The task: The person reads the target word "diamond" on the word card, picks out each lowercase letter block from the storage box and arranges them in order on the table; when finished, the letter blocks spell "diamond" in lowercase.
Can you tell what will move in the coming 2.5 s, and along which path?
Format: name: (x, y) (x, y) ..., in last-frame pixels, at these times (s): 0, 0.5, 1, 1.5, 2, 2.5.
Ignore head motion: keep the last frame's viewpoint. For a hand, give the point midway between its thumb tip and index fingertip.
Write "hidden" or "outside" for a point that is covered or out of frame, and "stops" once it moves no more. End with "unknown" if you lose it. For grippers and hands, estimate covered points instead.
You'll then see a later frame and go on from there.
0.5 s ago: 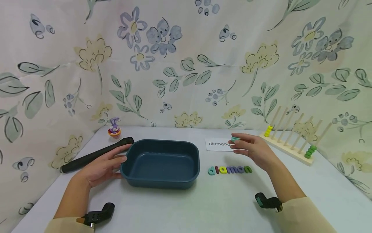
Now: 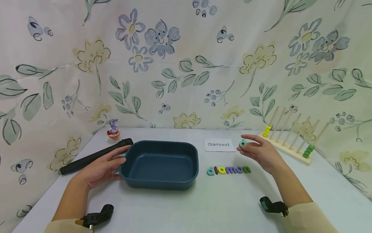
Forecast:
teal letter d block: (243, 144) (253, 151) (258, 160) (256, 166) stops
right hand: (242, 141) (252, 149) (258, 161) (256, 167) stops

